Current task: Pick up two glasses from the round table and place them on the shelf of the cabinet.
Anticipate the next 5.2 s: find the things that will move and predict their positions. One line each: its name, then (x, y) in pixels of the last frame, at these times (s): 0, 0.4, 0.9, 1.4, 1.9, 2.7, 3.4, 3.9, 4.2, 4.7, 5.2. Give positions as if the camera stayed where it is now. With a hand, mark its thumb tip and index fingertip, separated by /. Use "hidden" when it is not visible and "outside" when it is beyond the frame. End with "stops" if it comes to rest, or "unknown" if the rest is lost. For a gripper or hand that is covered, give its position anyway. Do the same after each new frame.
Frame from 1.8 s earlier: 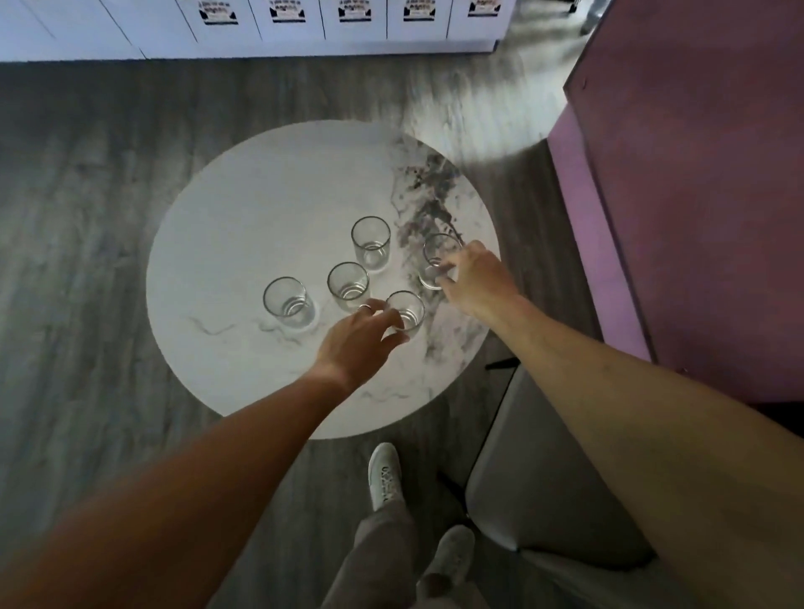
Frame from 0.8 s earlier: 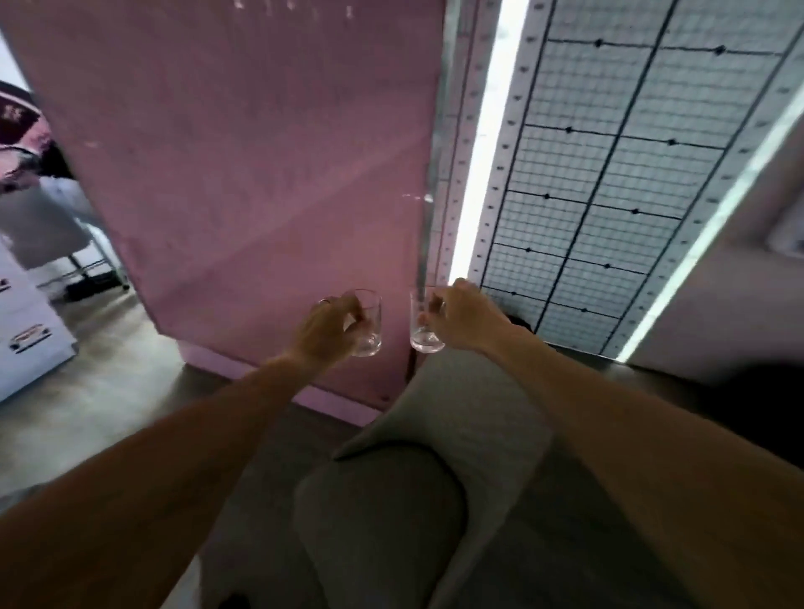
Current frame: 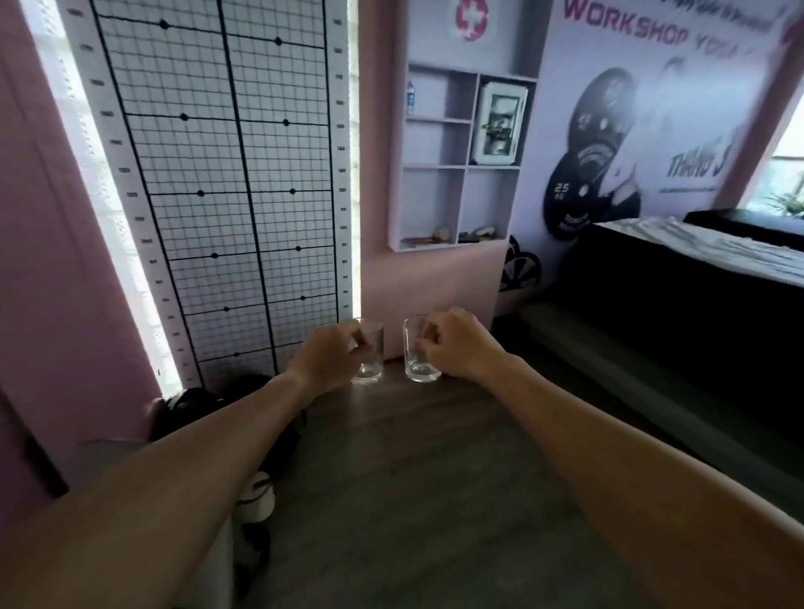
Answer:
clear drinking glass: (421, 349) (444, 288) (443, 243) (453, 209) (451, 186) (434, 150) (426, 153) (420, 151) stops
clear drinking glass: (367, 353) (410, 285) (417, 238) (434, 205) (435, 182) (421, 150) (411, 153) (408, 151) (404, 150) (404, 150) (411, 148)
left hand: (373, 349)/(367, 351) (415, 284)/(411, 287) (422, 237)/(418, 239) (437, 204)/(434, 207) (437, 179)/(435, 181) (424, 147)/(421, 148) (413, 149)/(409, 148) (410, 155)/(410, 155) (408, 156)/(407, 158) (408, 158)/(404, 159) (416, 161)/(413, 161)
right hand: (423, 340)/(430, 347) (443, 282)/(450, 284) (444, 238)/(448, 241) (453, 207)/(456, 209) (453, 182)/(454, 185) (433, 147)/(434, 148) (423, 150)/(424, 149) (422, 152)/(420, 145) (421, 152)/(419, 145) (416, 154)/(416, 145) (415, 155)/(413, 154)

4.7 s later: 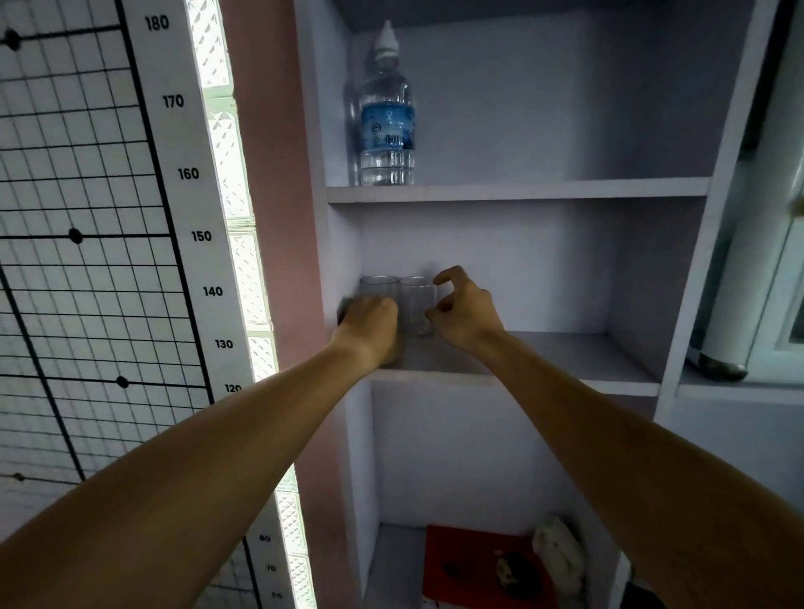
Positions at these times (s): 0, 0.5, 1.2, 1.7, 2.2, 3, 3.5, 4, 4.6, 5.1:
left hand: (389, 330)/(381, 332) (374, 367)/(374, 362) unknown
right hand: (432, 314)/(438, 283) (389, 333)/(384, 328) unknown

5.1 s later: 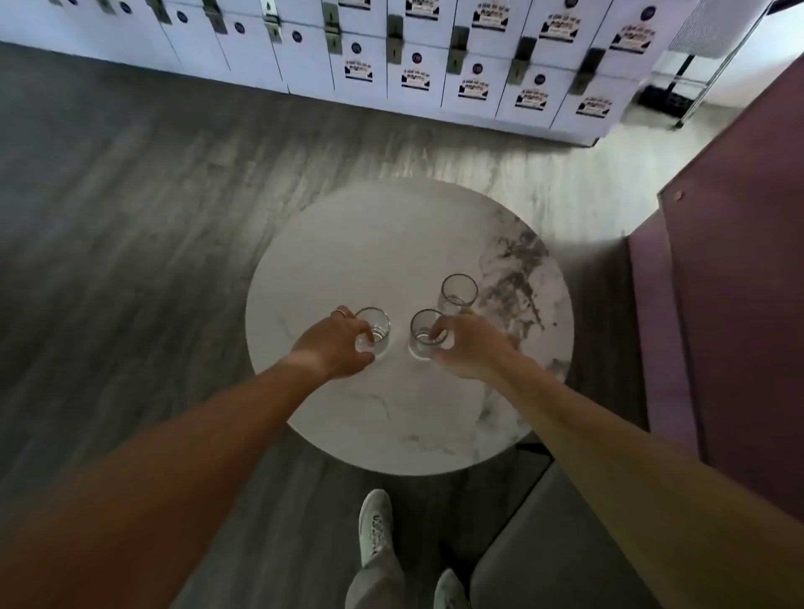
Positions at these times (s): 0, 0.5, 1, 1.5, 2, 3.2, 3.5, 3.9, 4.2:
clear drinking glass: (372, 331) (372, 331) (419, 170) outside hidden hidden hidden hidden hidden
clear drinking glass: (427, 334) (423, 336) (525, 199) outside hidden hidden hidden hidden hidden
left hand: (373, 356)/(373, 341) (374, 336)/(364, 333) (431, 171)/(416, 164) outside unknown
right hand: (426, 345)/(430, 338) (418, 340)/(425, 337) (514, 193)/(537, 200) outside unknown

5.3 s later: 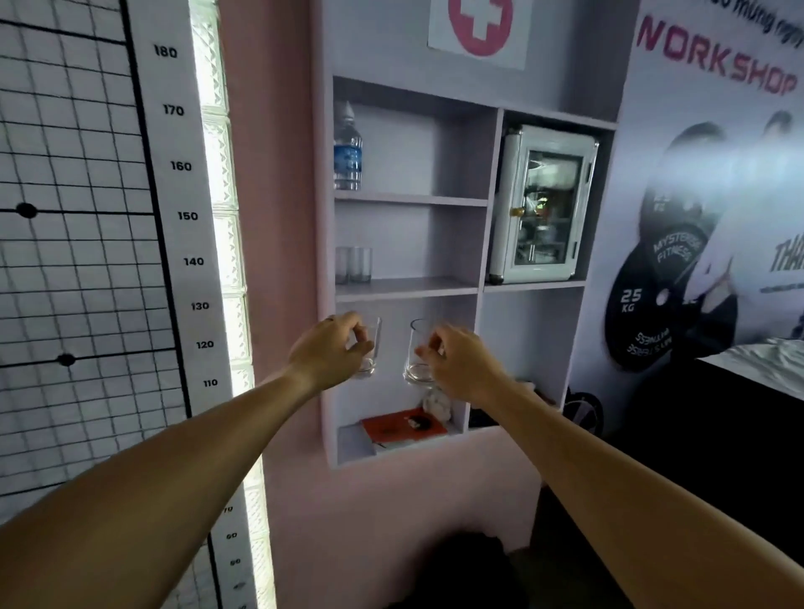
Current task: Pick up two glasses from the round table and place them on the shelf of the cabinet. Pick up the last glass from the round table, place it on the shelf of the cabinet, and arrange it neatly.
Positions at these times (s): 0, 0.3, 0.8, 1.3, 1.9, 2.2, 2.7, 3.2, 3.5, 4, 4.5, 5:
clear drinking glass: (363, 347) (363, 295) (356, 275) (344, 274) (326, 275) (327, 275) (321, 279) (328, 271) (328, 271) hidden hidden hidden
clear drinking glass: (422, 352) (412, 299) (388, 275) (375, 272) (363, 274) (358, 274) (349, 274) (356, 269) (356, 269) hidden hidden hidden
left hand: (370, 338)/(362, 340) (370, 286)/(363, 286) (367, 268)/(363, 269) (369, 263)/(361, 266) (360, 265)/(356, 249) (355, 268)/(355, 255) (358, 273)/(355, 265) (319, 306)/(311, 299) (146, 437)/(127, 436) unknown
right hand: (417, 341)/(430, 347) (407, 287)/(417, 293) (392, 262)/(399, 266) (386, 260)/(391, 263) (382, 265)/(384, 251) (380, 269)/(383, 249) (376, 271)/(379, 251) (347, 286)/(347, 280) (217, 394)/(210, 384) unknown

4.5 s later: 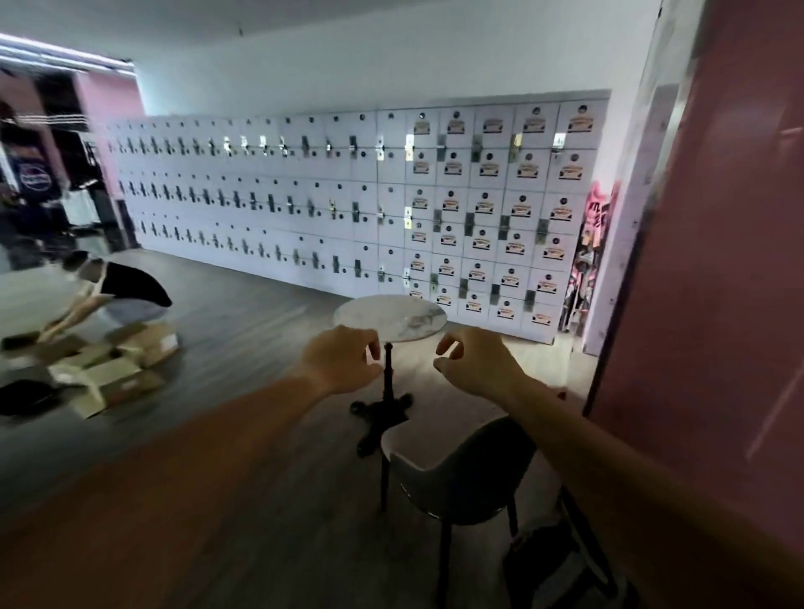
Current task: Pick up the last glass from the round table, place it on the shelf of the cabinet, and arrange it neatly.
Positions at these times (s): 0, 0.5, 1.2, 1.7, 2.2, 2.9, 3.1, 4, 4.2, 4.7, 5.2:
clear drinking glass: hidden hidden (403, 311) (403, 311) (403, 311) (403, 311) (403, 311) (434, 283) (455, 272) (446, 269) (340, 292)
left hand: (382, 367)/(377, 359) (315, 312)/(313, 308) (335, 267)/(334, 265) (361, 259)/(360, 257) (375, 260)/(374, 259) (387, 303)/(390, 301) (393, 310)/(397, 306) (429, 279)/(435, 274) (444, 270)/(455, 264) (426, 274)/(452, 266) (323, 302)/(354, 289)
right hand: (434, 360)/(436, 353) (351, 307)/(353, 304) (356, 267)/(359, 266) (381, 256)/(383, 256) (391, 256)/(392, 255) (397, 299)/(399, 298) (400, 305)/(403, 304) (429, 272)/(432, 274) (446, 261)/(448, 263) (432, 257)/(438, 261) (331, 278)/(334, 285)

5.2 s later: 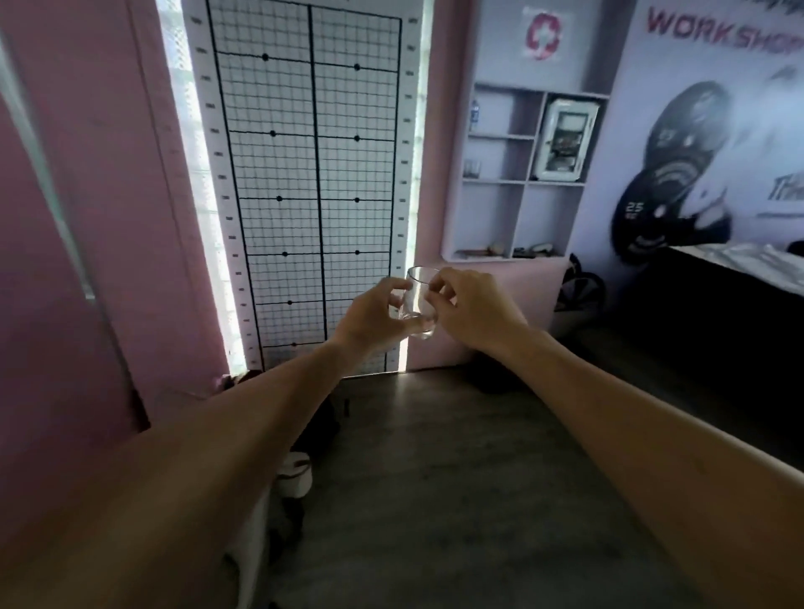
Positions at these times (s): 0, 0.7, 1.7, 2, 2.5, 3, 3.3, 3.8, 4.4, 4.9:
clear drinking glass: (421, 301) (502, 250) (540, 202) (537, 196) (527, 175) (517, 170) (512, 166) (493, 168) (481, 167) (479, 166)
left hand: (433, 325)/(414, 287) (509, 262)/(497, 239) (547, 209)/(534, 196) (544, 203)/(531, 191) (532, 181)/(523, 171) (523, 176)/(514, 168) (518, 171)/(508, 164) (499, 171)/(489, 166) (490, 169)/(482, 161) (489, 171)/(480, 160)
right hand: (424, 294)/(427, 295) (507, 240)/(509, 241) (547, 195)/(546, 197) (544, 190)/(542, 192) (532, 169)/(531, 171) (522, 166)/(520, 168) (516, 162)/(514, 163) (496, 165)/(495, 165) (486, 164)/(482, 160) (488, 163)/(482, 155)

